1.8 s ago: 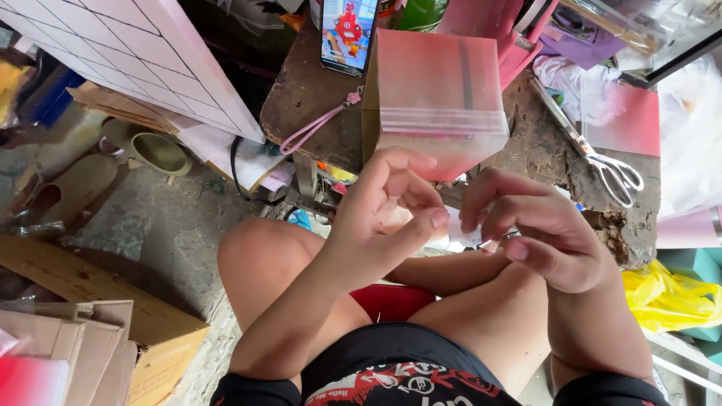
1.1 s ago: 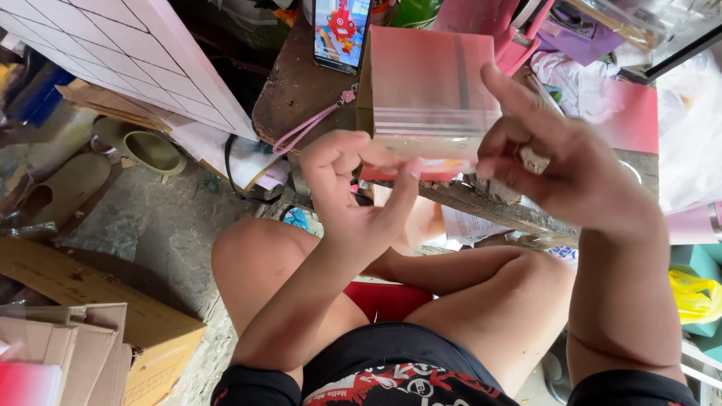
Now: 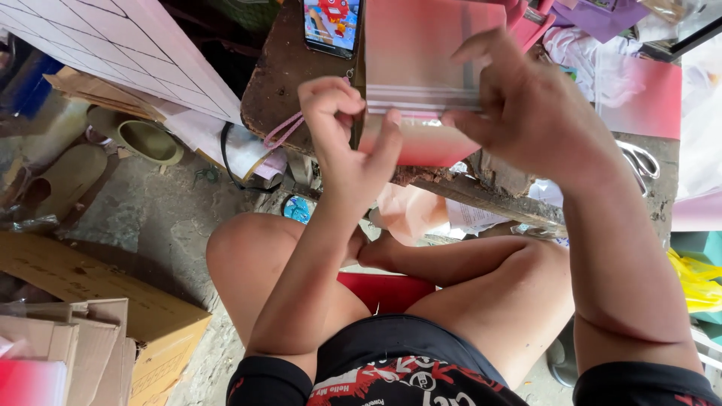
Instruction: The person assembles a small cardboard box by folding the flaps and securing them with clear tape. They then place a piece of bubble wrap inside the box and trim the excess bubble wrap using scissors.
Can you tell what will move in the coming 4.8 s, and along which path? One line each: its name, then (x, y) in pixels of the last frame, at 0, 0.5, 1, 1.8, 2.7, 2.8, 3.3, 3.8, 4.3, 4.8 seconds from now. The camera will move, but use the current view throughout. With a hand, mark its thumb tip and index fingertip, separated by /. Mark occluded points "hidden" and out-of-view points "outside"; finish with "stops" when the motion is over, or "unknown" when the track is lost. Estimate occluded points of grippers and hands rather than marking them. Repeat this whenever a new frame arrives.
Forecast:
cardboard box wrapped in red film, with foam inside: (429, 83) (441, 91) (491, 129) (495, 104) (489, 112) (488, 119) (487, 126) (482, 136) stops
strip of clear tape: (417, 115) (444, 137) hidden hidden hidden hidden hidden hidden hidden hidden
left hand: (391, 111)/(356, 111) (397, 141)/(349, 120) (395, 190)/(381, 177) (453, 161)/(454, 145) (480, 155)/(479, 166) (472, 152)/(461, 169) (468, 153)/(460, 175) (455, 159)/(446, 177) (426, 194)/(405, 180) (423, 177)/(401, 172)
right hand: (458, 119)/(465, 66) (449, 156)/(470, 147) (474, 174)/(463, 171) (495, 177)/(501, 160) (511, 186)/(519, 169) (518, 191)/(534, 183) (517, 194)/(524, 190) (521, 200)/(517, 198) (517, 195)/(517, 190) (520, 194)/(517, 192)

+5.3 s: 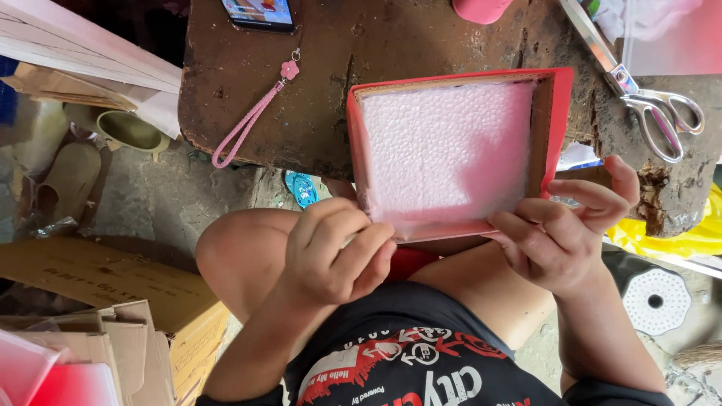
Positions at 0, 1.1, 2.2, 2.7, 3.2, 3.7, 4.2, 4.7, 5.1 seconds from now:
cardboard box wrapped in red film, with foam inside: (453, 155) (458, 121) (463, 121) (470, 131) (454, 124) (449, 114) (451, 114) (447, 105) (456, 124)
left hand: (388, 246)/(386, 225) (440, 234)/(422, 226) (460, 217)/(425, 227) (447, 234)/(416, 219) (401, 214)/(381, 199) (392, 192)/(367, 171) (383, 185)/(360, 151) (397, 193)/(397, 180) (412, 220)/(408, 206)
right hand: (503, 229)/(499, 220) (528, 183)/(529, 164) (504, 203)/(507, 186) (550, 209)/(623, 172) (516, 227)/(525, 210) (507, 233)/(506, 208) (502, 234)/(498, 216) (548, 189)/(536, 177) (515, 220)/(533, 203)

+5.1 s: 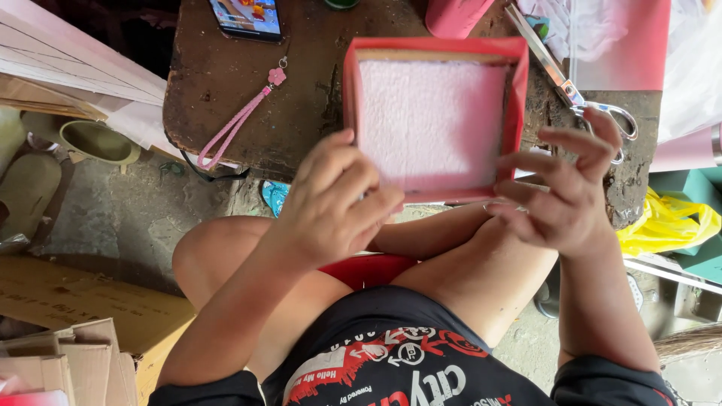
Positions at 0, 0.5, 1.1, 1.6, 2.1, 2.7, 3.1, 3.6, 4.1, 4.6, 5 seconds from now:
cardboard box wrapped in red film, with foam inside: (435, 120) (446, 160) (446, 154) (442, 97) (442, 103) (442, 147) (443, 163) (437, 142) (437, 136) stops
left hand: (399, 204)/(395, 192) (384, 228)/(392, 229) (396, 216)/(391, 224) (408, 186)/(407, 141) (397, 167)/(392, 176) (413, 206)/(408, 217) (413, 216)/(407, 229) (411, 208)/(409, 214) (400, 199)/(405, 213) (402, 195)/(409, 200) (395, 194)/(402, 208)
right hand: (490, 206)/(503, 191) (469, 236)/(470, 234) (464, 228)/(474, 225) (486, 206)/(508, 158) (482, 198)/(503, 181) (486, 234)/(490, 207) (454, 243)/(464, 226) (469, 226)/(463, 212) unknown

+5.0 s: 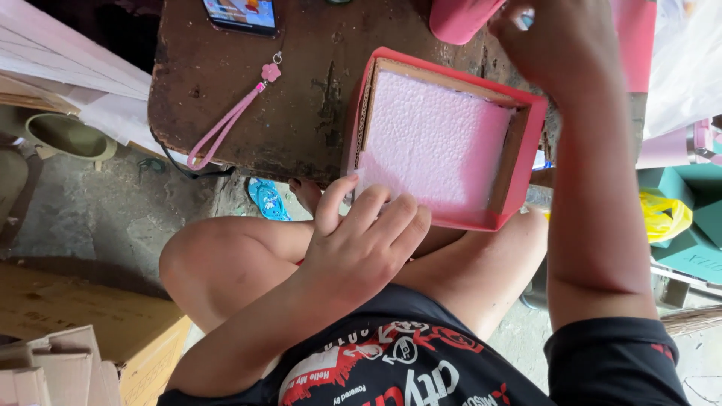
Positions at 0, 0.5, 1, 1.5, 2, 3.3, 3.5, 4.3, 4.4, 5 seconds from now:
cardboard box wrapped in red film, with foam inside: (446, 140) (447, 148) (447, 143) (448, 142) (449, 143) (442, 183) (431, 132) (420, 103) (421, 101) (453, 138)
left hand: (404, 204)/(411, 218) (393, 213)/(408, 232) (435, 216)/(412, 222) (426, 212)/(417, 216) (418, 210)/(410, 225) (389, 292)/(378, 273) (395, 225)/(389, 222) (399, 217)/(373, 180) (397, 206)/(364, 177) (409, 214)/(397, 178)
right hand: (504, 22)/(505, 25) (448, 204)/(430, 173) (438, 204)/(425, 186) (439, 199)/(437, 195) (433, 209)/(426, 193) (522, 180)/(504, 187) (506, 127)/(495, 140) (517, 185)/(559, 147) (545, 170)/(548, 123) (525, 113)/(525, 99)

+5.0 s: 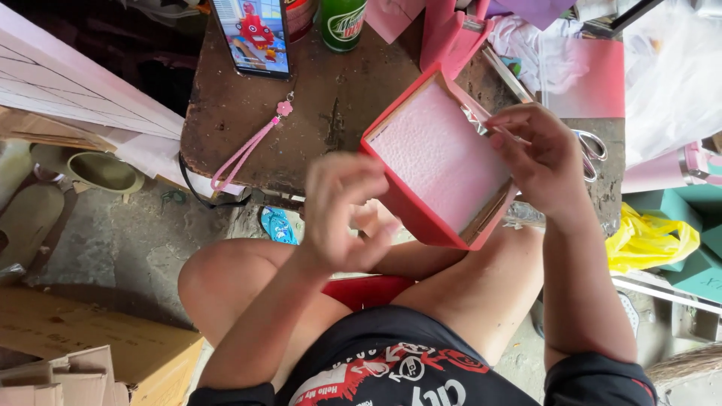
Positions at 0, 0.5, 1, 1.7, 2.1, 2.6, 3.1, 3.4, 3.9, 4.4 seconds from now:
cardboard box wrapped in red film, with foam inside: (440, 160) (442, 170) (441, 175) (434, 135) (434, 135) (434, 135) (434, 135) (434, 135) (438, 128) (439, 123)
left hand: (394, 217)/(382, 186) (404, 223)/(373, 180) (438, 254)/(425, 244) (365, 205)/(346, 195) (342, 204)/(319, 189) (352, 212)/(332, 198) (362, 222)/(336, 207) (367, 225)/(346, 213) (422, 216)/(435, 203) (406, 205)/(419, 194)
right hand: (495, 135)/(494, 123) (521, 143)/(525, 122) (553, 130)/(525, 108) (607, 207)/(606, 197) (556, 217)/(558, 220) (546, 215)/(571, 242) (468, 242)/(493, 254) (490, 244)/(499, 234) (455, 219)/(462, 206) (468, 218)/(490, 215)

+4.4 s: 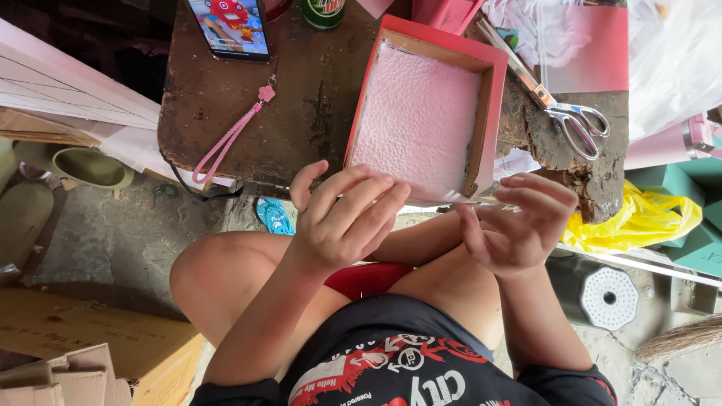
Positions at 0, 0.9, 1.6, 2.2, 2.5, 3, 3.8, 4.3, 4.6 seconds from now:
silver metal scissors: (547, 100) (547, 100) (547, 100) (547, 100) (547, 100) (547, 100) (545, 101) (544, 105) (549, 125)
left hand: (393, 201)/(406, 189) (410, 182)/(407, 177) (375, 167)/(388, 189) (395, 178)/(400, 182) (443, 192)/(448, 183) (420, 193)/(416, 165) (345, 209)/(302, 176) (352, 238)/(328, 217) (362, 252)/(343, 232)
right hand: (460, 212)/(484, 209) (460, 194)/(469, 182) (462, 184)/(464, 184) (471, 187)/(487, 179) (469, 190)/(502, 189) (475, 201)/(509, 164) (564, 145)/(586, 121) (546, 177)/(574, 151) (565, 191)/(585, 174)

